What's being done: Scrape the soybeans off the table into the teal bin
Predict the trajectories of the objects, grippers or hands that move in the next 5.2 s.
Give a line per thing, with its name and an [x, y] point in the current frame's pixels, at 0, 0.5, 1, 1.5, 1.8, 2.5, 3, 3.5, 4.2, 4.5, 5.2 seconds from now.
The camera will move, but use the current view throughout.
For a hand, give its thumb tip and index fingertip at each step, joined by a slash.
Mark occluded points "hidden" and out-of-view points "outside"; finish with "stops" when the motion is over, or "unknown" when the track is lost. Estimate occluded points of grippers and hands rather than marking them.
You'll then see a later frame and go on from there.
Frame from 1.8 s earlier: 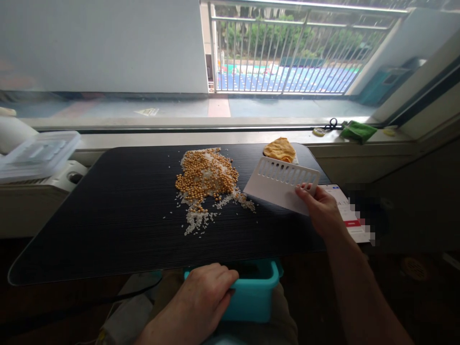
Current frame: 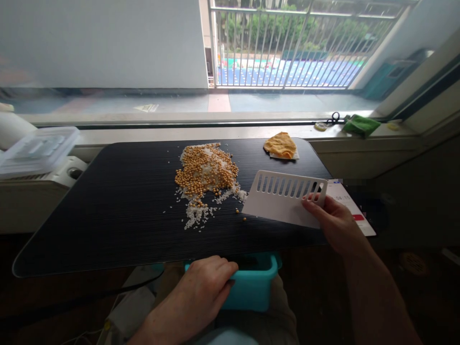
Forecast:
white slotted plastic scraper: [285, 198] [282, 202] [286, 202] [279, 209] [279, 180] [271, 182] [261, 193] [234, 224] [276, 190] [272, 191] [262, 230]
teal plastic bin: [236, 280] [235, 280] [236, 281] [232, 283] [227, 282] [225, 281] [213, 285] [200, 285] [211, 284] [211, 285] [208, 288]
left hand: [225, 283]/[237, 282] [226, 282]/[237, 281] [225, 281]/[237, 281] [224, 283]/[233, 284] [218, 284]/[231, 282] [216, 283]/[228, 282] [203, 285]/[213, 283] [192, 285]/[202, 284] [202, 285]/[213, 284] [202, 284]/[213, 284] [199, 286]/[208, 284]
right hand: [302, 199]/[301, 200] [302, 205]/[302, 205] [304, 202]/[304, 203] [299, 206]/[299, 207] [292, 180]/[296, 184] [286, 183]/[289, 186] [276, 195]/[278, 197] [256, 216]/[256, 217] [289, 192]/[292, 193] [286, 194]/[289, 195] [279, 227]/[278, 223]

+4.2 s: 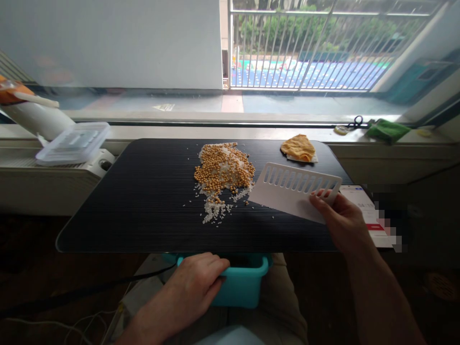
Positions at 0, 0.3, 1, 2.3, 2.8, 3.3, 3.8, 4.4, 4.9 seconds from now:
white slotted plastic scraper: [295, 192] [291, 192] [280, 230] [286, 194] [276, 182] [273, 181] [272, 183] stops
teal plastic bin: [226, 278] [227, 279] [224, 282] [219, 276] [217, 282] [223, 279] stops
left hand: [218, 278]/[228, 278] [218, 277]/[228, 278] [215, 279]/[224, 278] [207, 275]/[221, 272] [208, 275]/[222, 271] [220, 270]/[229, 267] stops
right hand: [310, 194]/[312, 196] [307, 196]/[308, 198] [299, 228]/[296, 224] [298, 201]/[298, 199] [289, 189]/[289, 187] [287, 193]/[289, 187] stops

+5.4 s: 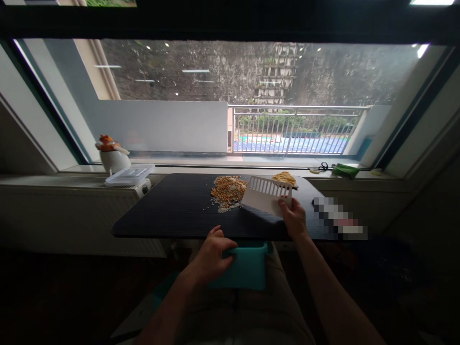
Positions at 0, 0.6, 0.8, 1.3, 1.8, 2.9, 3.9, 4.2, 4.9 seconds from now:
white slotted plastic scraper: [267, 197] [254, 203] [249, 208] [255, 196] [253, 198] [250, 203] [245, 195] stops
teal plastic bin: [235, 265] [223, 268] [215, 266] [211, 263] [211, 263] [206, 264] [199, 266] stops
left hand: [232, 255]/[239, 253] [215, 260]/[224, 254] [212, 258]/[221, 254] [210, 258]/[219, 255] [209, 256]/[218, 254] [203, 257]/[211, 252] [194, 266]/[204, 256] stops
right hand: [278, 199]/[278, 199] [268, 204]/[268, 201] [266, 206]/[265, 204] [267, 198]/[267, 197] [266, 199]/[267, 198] [262, 204]/[263, 203] [257, 195]/[258, 195] [254, 194]/[254, 194] [258, 195]/[258, 195]

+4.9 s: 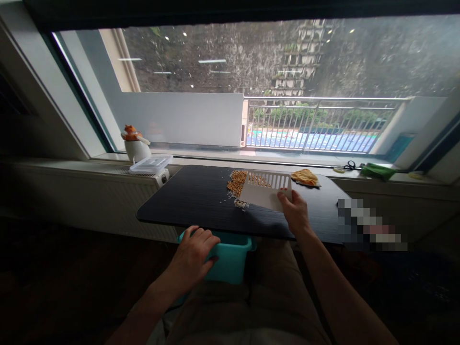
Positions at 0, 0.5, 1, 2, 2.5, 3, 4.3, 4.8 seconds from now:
white slotted plastic scraper: [265, 191] [265, 192] [261, 193] [249, 196] [264, 193] [270, 195] [231, 207] [275, 188]
teal plastic bin: [216, 255] [216, 256] [216, 255] [207, 254] [217, 257] [218, 257] [201, 258] [225, 259]
left hand: [211, 254]/[219, 248] [211, 255]/[219, 248] [211, 254]/[220, 247] [203, 254]/[210, 246] [212, 254]/[220, 246] [213, 254]/[221, 246] [196, 257]/[204, 249] [219, 256]/[226, 247]
right hand: [278, 192]/[278, 192] [278, 192]/[278, 191] [274, 192]/[274, 191] [264, 197]/[263, 196] [278, 193]/[278, 192] [284, 195]/[284, 194] [247, 208]/[247, 206] [288, 189]/[288, 188]

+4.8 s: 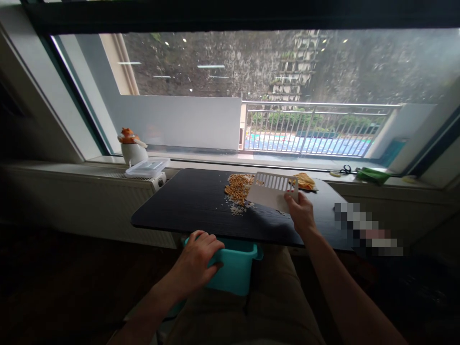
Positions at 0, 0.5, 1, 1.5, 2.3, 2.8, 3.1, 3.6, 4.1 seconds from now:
white slotted plastic scraper: [272, 192] [268, 195] [272, 197] [274, 198] [273, 202] [271, 200] [272, 203] [244, 209] [238, 195]
teal plastic bin: [222, 265] [227, 265] [228, 263] [229, 263] [229, 264] [231, 262] [231, 262] [211, 262] [211, 258]
left hand: [216, 262]/[224, 253] [221, 261]/[229, 254] [222, 261]/[230, 252] [224, 259]/[231, 252] [224, 259]/[232, 252] [225, 258]/[232, 251] [225, 258]/[232, 252] [203, 261]/[212, 253] [192, 267]/[204, 263]
right hand: [285, 192]/[286, 192] [281, 197]/[281, 195] [286, 198]/[286, 197] [288, 200]/[288, 198] [289, 203]/[289, 201] [286, 201]/[286, 199] [286, 203]/[286, 201] [259, 206]/[259, 203] [249, 193]/[247, 193]

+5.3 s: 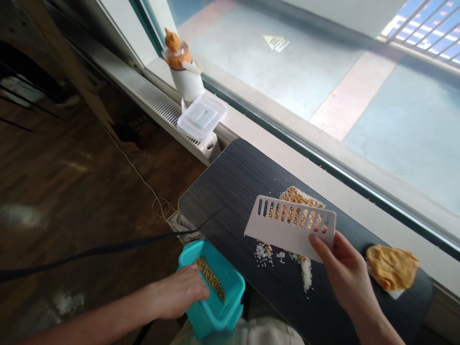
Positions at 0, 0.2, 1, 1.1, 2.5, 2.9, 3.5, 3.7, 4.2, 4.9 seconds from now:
white slotted plastic scraper: [290, 227] [315, 237] [402, 261] [404, 283] [368, 292] [347, 328] [325, 317] [312, 294] [310, 271] [304, 272]
teal plastic bin: [211, 287] [200, 298] [276, 213] [292, 218] hidden hidden [228, 323] [237, 308] [234, 302] [234, 302]
left hand: [194, 299]/[192, 310] [186, 313]/[181, 334] [273, 237]/[283, 235] [288, 240]/[297, 239] unknown
right hand: [313, 234]/[309, 228] [337, 249]/[332, 241] [435, 288]/[418, 274] [444, 308]/[425, 295] [370, 307]/[371, 305] outside/[351, 342] [330, 344]/[336, 330] [319, 317]/[324, 304] [319, 290]/[323, 281] [317, 290]/[320, 281]

